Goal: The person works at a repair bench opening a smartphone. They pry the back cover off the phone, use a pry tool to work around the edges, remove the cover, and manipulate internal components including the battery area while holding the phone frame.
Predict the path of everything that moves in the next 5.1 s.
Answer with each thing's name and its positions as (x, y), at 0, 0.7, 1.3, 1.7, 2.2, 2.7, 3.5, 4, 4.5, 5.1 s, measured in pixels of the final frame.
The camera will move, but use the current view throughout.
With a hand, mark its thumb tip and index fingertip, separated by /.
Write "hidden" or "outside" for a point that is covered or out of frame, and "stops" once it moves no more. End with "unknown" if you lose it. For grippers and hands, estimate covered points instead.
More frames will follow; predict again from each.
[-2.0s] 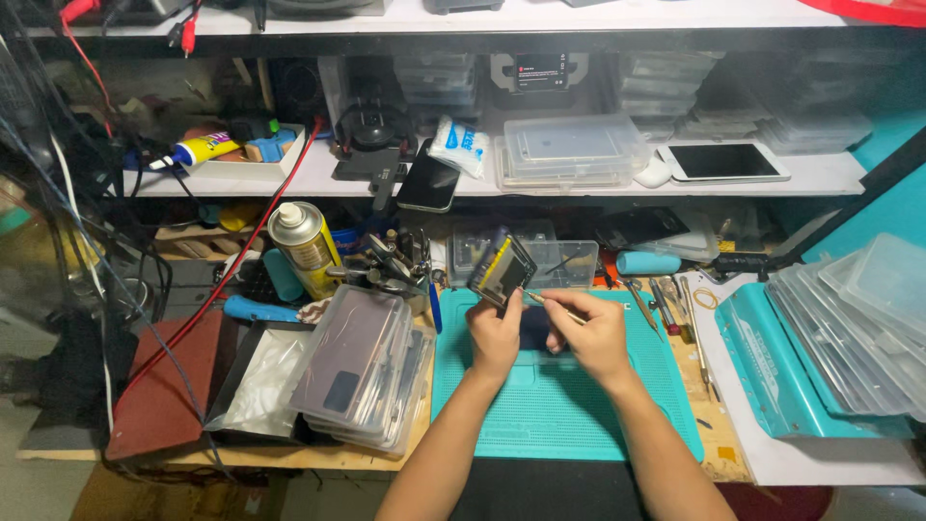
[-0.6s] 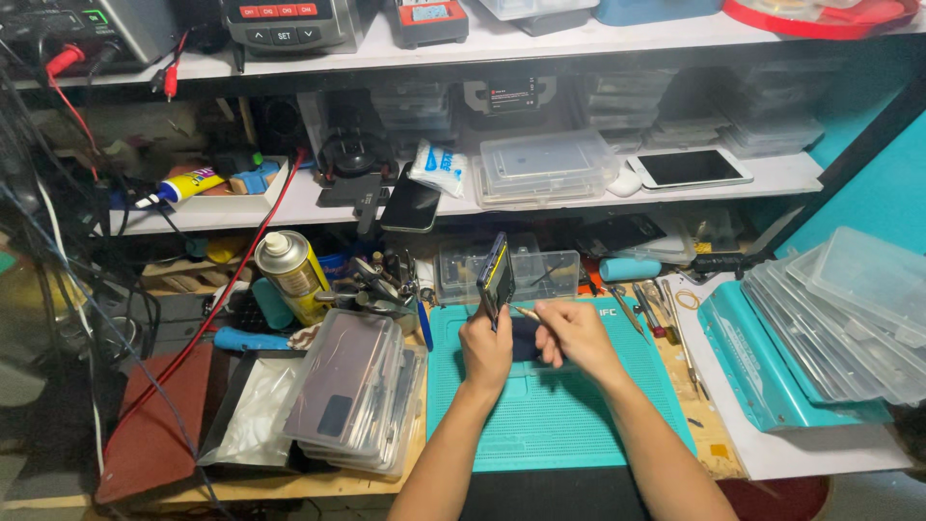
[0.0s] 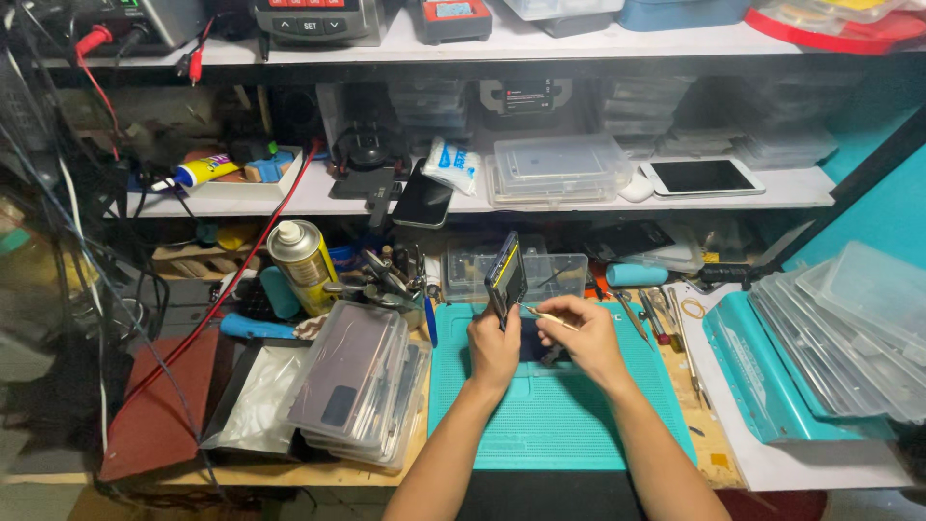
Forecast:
open smartphone frame: (506, 276) (479, 267) (478, 265) (477, 268) (475, 274) (480, 275) (511, 287) (514, 287) (514, 282) (510, 281)
thin metal pry tool: (554, 320) (567, 292) (590, 283) (589, 285) (562, 307) (556, 310) (557, 306) (550, 311) (559, 308) (551, 307)
right hand: (544, 319)/(540, 310) (581, 303)/(575, 287) (574, 289)/(567, 296) (579, 286)/(572, 287) (558, 311)/(554, 296) (552, 310)/(550, 297) stops

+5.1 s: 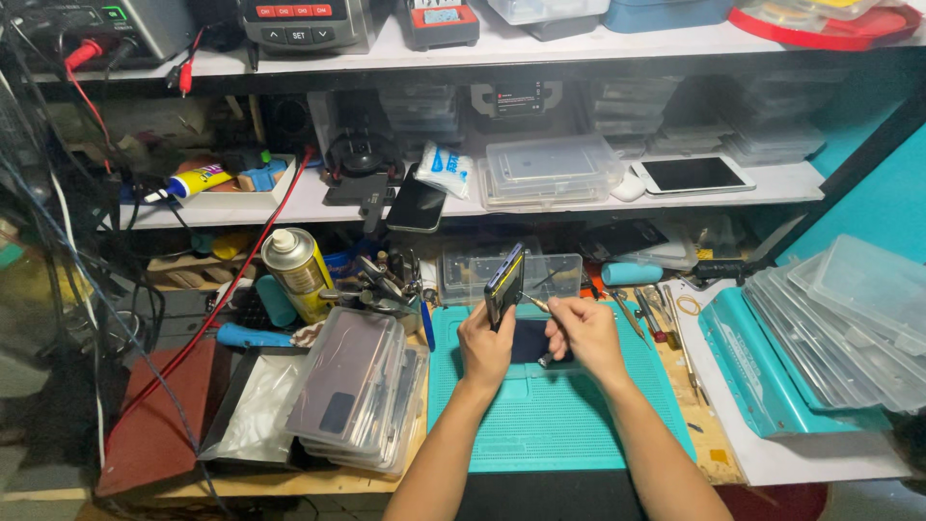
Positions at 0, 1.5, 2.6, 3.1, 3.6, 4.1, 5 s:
open smartphone frame: (505, 284) (479, 281) (510, 287) (489, 279) (441, 289) (461, 285) (468, 280)
thin metal pry tool: (547, 308) (562, 307) (553, 307) (557, 307) (555, 334) (576, 293) (570, 307)
left hand: (512, 306)/(509, 300) (513, 308)/(514, 309) (514, 310)/(509, 305) (510, 304)/(506, 302) (478, 299)/(485, 309) (495, 307)/(501, 309) (509, 303)/(510, 303)

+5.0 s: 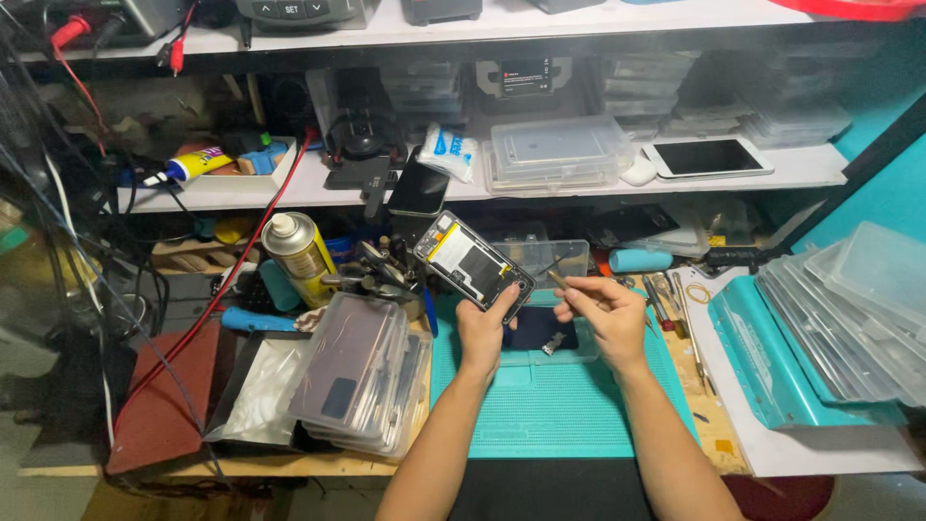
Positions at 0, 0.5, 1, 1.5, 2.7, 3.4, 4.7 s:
open smartphone frame: (473, 265) (480, 265) (528, 281) (512, 274) (512, 267) (505, 264) (478, 261)
thin metal pry tool: (577, 292) (563, 299) (555, 301) (552, 298) (557, 295) (555, 295) (603, 283)
right hand: (570, 293)/(568, 280) (554, 297)/(552, 283) (555, 293)/(547, 298) (549, 295)/(542, 296) (552, 284)/(547, 292) (557, 292)/(551, 287) (587, 283)/(583, 279)

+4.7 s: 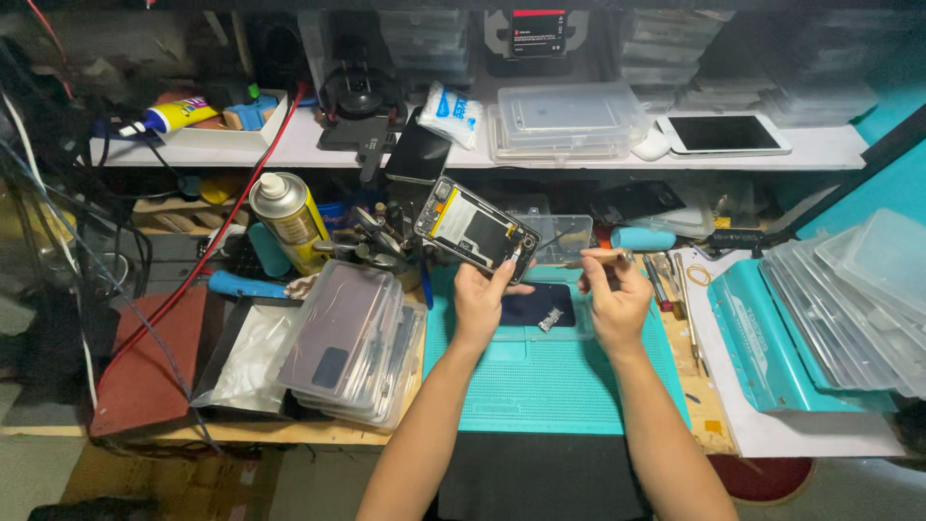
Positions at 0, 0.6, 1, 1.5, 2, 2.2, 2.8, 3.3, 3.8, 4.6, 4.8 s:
open smartphone frame: (476, 232) (467, 238) (478, 247) (512, 267) (497, 257) (497, 253) (487, 249) (486, 247) (488, 245) (470, 236) (479, 240)
thin metal pry tool: (603, 259) (575, 282) (572, 288) (578, 292) (561, 283) (558, 281) (556, 277) (558, 278) (563, 281) (599, 266) (609, 263)
left hand: (510, 261)/(509, 245) (497, 266)/(498, 252) (504, 275)/(508, 267) (521, 290)/(526, 282) (506, 281)/(511, 272) (509, 278)/(514, 271) (502, 275)/(508, 273) (504, 273)/(510, 270) (506, 273)/(513, 271) (477, 260)/(508, 251) (495, 263)/(516, 261)
right hand: (587, 259)/(583, 254) (565, 279)/(565, 268) (563, 284)/(563, 275) (565, 286)/(562, 284) (552, 276)/(544, 277) (550, 276)/(545, 274) (549, 279)/(545, 268) (556, 274)/(547, 271) (554, 277)/(547, 267) (592, 269)/(594, 256) (595, 260)/(595, 255)

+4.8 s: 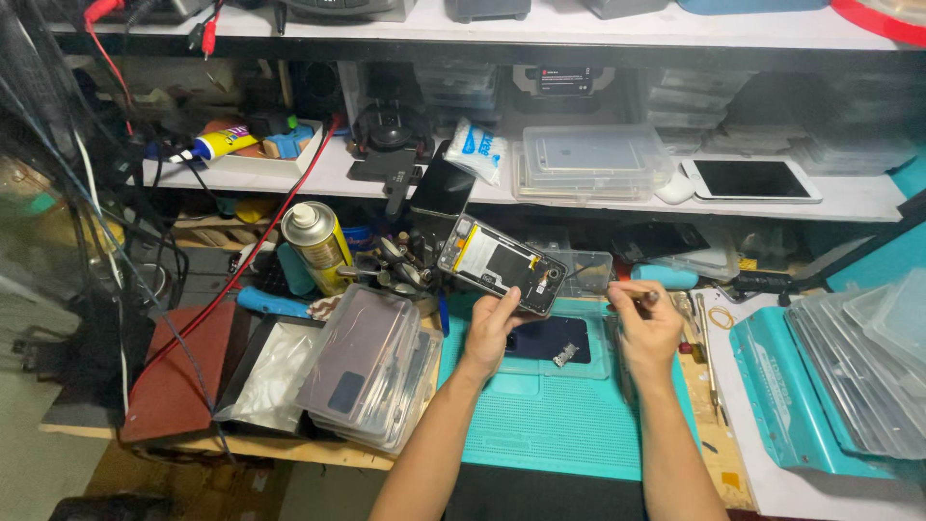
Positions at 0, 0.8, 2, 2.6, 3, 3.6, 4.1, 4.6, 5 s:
open smartphone frame: (501, 265) (490, 285) (473, 289) (493, 300) (517, 311) (509, 300) stops
thin metal pry tool: (631, 294) (608, 294) (554, 313) (559, 316) (559, 314) (559, 308) (561, 311) stops
left hand: (515, 288)/(536, 287) (518, 296)/(525, 285) (500, 291)/(503, 279) (512, 297)/(517, 284) (523, 304)/(522, 276) (524, 297)/(522, 281) (524, 296)/(524, 285) (526, 298)/(526, 286) (526, 296)/(525, 276)
right hand: (617, 290)/(616, 286) (608, 286)/(598, 296) (559, 315)/(549, 300) (555, 314)/(549, 304) (564, 306)/(560, 316) (564, 302)/(552, 307) (563, 309)/(555, 302) stops

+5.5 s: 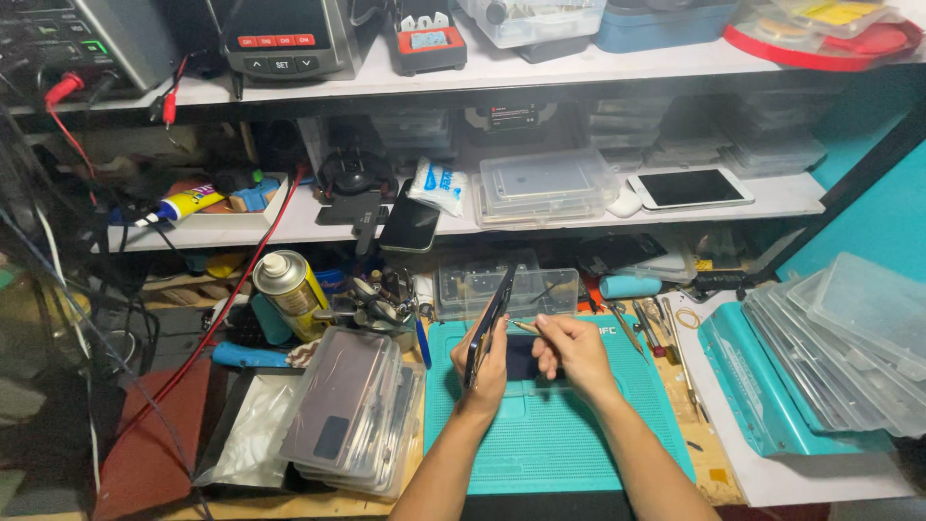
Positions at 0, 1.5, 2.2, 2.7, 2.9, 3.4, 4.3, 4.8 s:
open smartphone frame: (489, 324) (488, 321) (440, 314) (465, 323) (462, 322) (454, 326) (458, 326) (462, 328)
thin metal pry tool: (540, 331) (545, 331) (585, 313) (578, 308) (597, 318) (545, 342) stops
left hand: (501, 320)/(495, 297) (502, 321)/(502, 313) (465, 317)/(475, 305) (497, 332)/(503, 313) (500, 330)/(501, 318) (489, 327)/(487, 312) (492, 325)/(493, 315) (495, 327)/(497, 317)
right hand: (541, 324)/(531, 327) (538, 327)/(532, 323) (569, 314)/(564, 303) (567, 313)/(564, 316) (577, 318)/(576, 313) (541, 341)/(537, 329) stops

